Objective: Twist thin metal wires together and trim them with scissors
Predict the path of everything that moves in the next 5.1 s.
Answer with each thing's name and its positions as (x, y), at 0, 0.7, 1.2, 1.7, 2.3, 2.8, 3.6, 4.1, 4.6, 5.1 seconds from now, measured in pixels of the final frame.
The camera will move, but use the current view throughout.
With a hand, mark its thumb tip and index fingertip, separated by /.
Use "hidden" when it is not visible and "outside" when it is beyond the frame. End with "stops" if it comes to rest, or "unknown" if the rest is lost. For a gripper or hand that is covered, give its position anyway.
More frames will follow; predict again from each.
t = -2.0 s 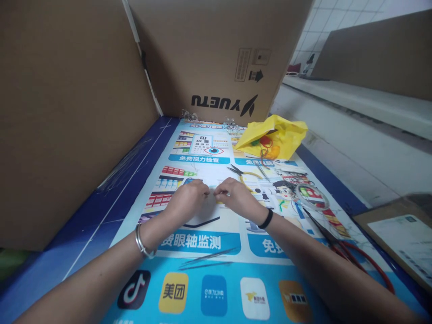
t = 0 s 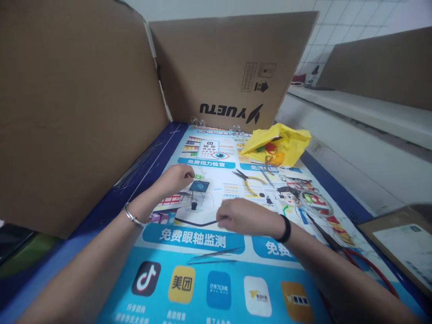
twisted thin silver wire bundle: (196, 192) (190, 195) (210, 207) (217, 219) (219, 212) (219, 199) (218, 201) (218, 198) (215, 195) (216, 194)
left hand: (193, 180)/(195, 181) (179, 188)/(178, 191) (205, 212)/(207, 216) (211, 219)/(209, 221) (212, 214)/(209, 220) (215, 203)/(214, 207) (211, 203)/(212, 206) (208, 200)/(210, 202) (208, 191)/(213, 195) (211, 191)/(215, 192)
right hand: (224, 223)/(226, 227) (233, 250)/(232, 259) (236, 234)/(236, 235) (236, 233)/(236, 237) (233, 217)/(232, 220) (227, 203)/(225, 205) (227, 205)/(224, 208) (226, 201)/(222, 205) (224, 199)/(219, 198) (217, 197)/(220, 196)

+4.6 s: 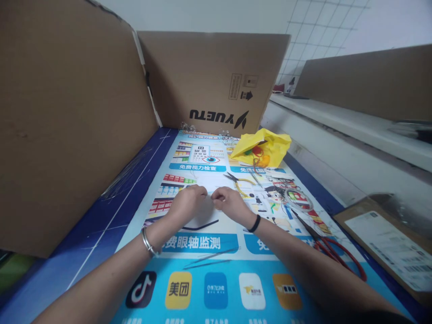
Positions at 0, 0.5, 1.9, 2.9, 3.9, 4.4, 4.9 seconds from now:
twisted thin silver wire bundle: (209, 198) (209, 197) (186, 196) (194, 203) (191, 202) hidden hidden
left hand: (202, 195)/(206, 198) (204, 195)/(208, 196) (179, 183)/(181, 186) (194, 194)/(198, 195) (186, 197)/(186, 201) unknown
right hand: (217, 202)/(213, 201) (211, 200)/(213, 199) (215, 223)/(216, 228) (228, 261)/(230, 267) (225, 263)/(224, 266) (224, 259)/(225, 260) (221, 257)/(216, 260)

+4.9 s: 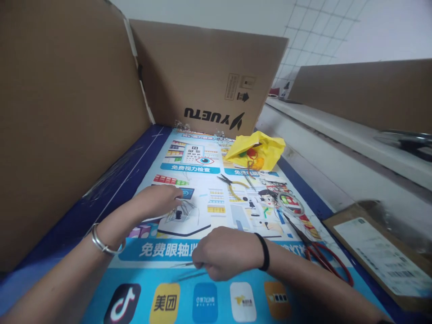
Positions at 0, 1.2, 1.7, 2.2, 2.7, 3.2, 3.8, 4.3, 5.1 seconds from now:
twisted thin silver wire bundle: hidden (199, 213) (205, 206) (201, 200) (197, 199) (200, 198) (197, 194) (197, 195) (199, 198)
right hand: (212, 266)/(206, 270) (217, 215)/(215, 219) (213, 206)/(212, 210) (207, 200)/(205, 201) (204, 196)/(201, 197) (207, 190)/(202, 192) (202, 188)/(204, 188) stops

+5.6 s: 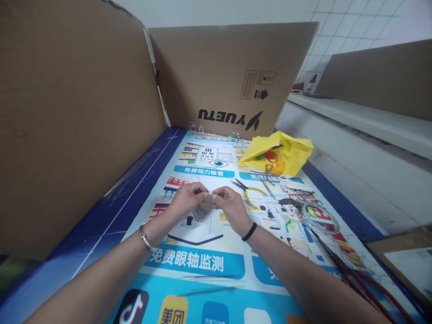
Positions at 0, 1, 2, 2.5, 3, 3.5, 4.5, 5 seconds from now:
twisted thin silver wire bundle: (207, 202) (195, 208) (190, 215) (189, 216) (190, 215) (191, 216) (200, 235) (215, 234)
left hand: (208, 194)/(208, 195) (195, 192)/(194, 194) (179, 199)/(175, 203) (181, 198)/(174, 201) (182, 198)/(175, 201) (182, 197)/(175, 201) (199, 231)/(196, 234) (207, 243)/(207, 249)
right hand: (212, 196)/(214, 195) (210, 198)/(210, 198) (204, 214)/(199, 214) (225, 282)/(227, 292) (218, 265)/(220, 272) (217, 271)/(219, 274) (218, 266)/(220, 268) (224, 245)/(224, 247)

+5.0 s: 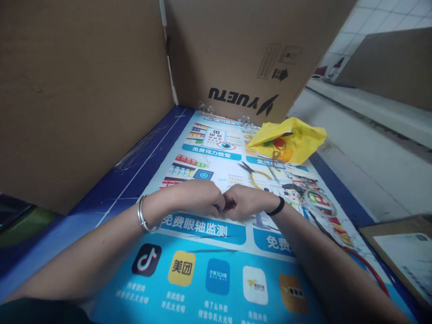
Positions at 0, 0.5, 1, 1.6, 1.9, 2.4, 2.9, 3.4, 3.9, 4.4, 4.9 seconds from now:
twisted thin silver wire bundle: (223, 205) (219, 187) (221, 184) (220, 182) (219, 179) (217, 178) (217, 177) (218, 177) (218, 179) (216, 180) (203, 184)
left hand: (217, 212)/(216, 217) (209, 181)/(209, 185) (214, 180)/(214, 183) (215, 176)/(214, 181) (214, 174)/(214, 177) (212, 171)/(214, 173) (214, 168)/(218, 170) (217, 172)/(218, 172) (219, 174)/(218, 173) (220, 176)/(216, 175) (209, 175)/(208, 174)
right hand: (231, 216)/(231, 217) (231, 191)/(225, 193) (233, 182)/(230, 186) (226, 178)/(225, 180) (225, 175)/(224, 177) (225, 172)/(222, 174) (225, 169)/(222, 168) (223, 170)/(224, 169) (224, 170)/(225, 169) (222, 172)/(223, 171) (219, 176)/(218, 175)

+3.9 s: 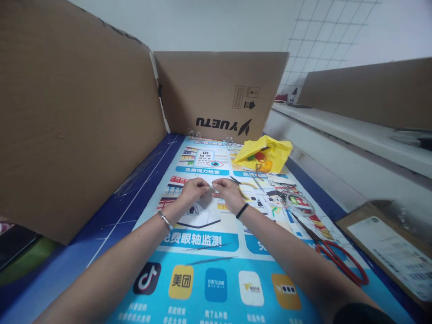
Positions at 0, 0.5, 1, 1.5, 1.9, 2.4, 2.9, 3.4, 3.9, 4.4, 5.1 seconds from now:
twisted thin silver wire bundle: (209, 193) (207, 194) (196, 200) (192, 203) (193, 203) (192, 203) (194, 204) (193, 205) (191, 204) stops
left hand: (209, 189)/(209, 189) (210, 191)/(207, 190) (200, 191)/(200, 190) (179, 185)/(179, 188) (179, 185)/(177, 188) (181, 187)/(179, 189) (182, 195)/(179, 195) (177, 188)/(175, 193) (177, 192)/(179, 194) (176, 203)/(180, 201) (175, 204)/(177, 206)
right hand: (212, 184)/(214, 184) (211, 186)/(212, 186) (209, 190)/(208, 190) (206, 203)/(202, 202) (209, 200)/(210, 207) (206, 205)/(200, 204) (207, 201)/(204, 205) (207, 204)/(204, 206) (208, 203)/(202, 202) (205, 205)/(201, 204) (200, 215)/(194, 208)

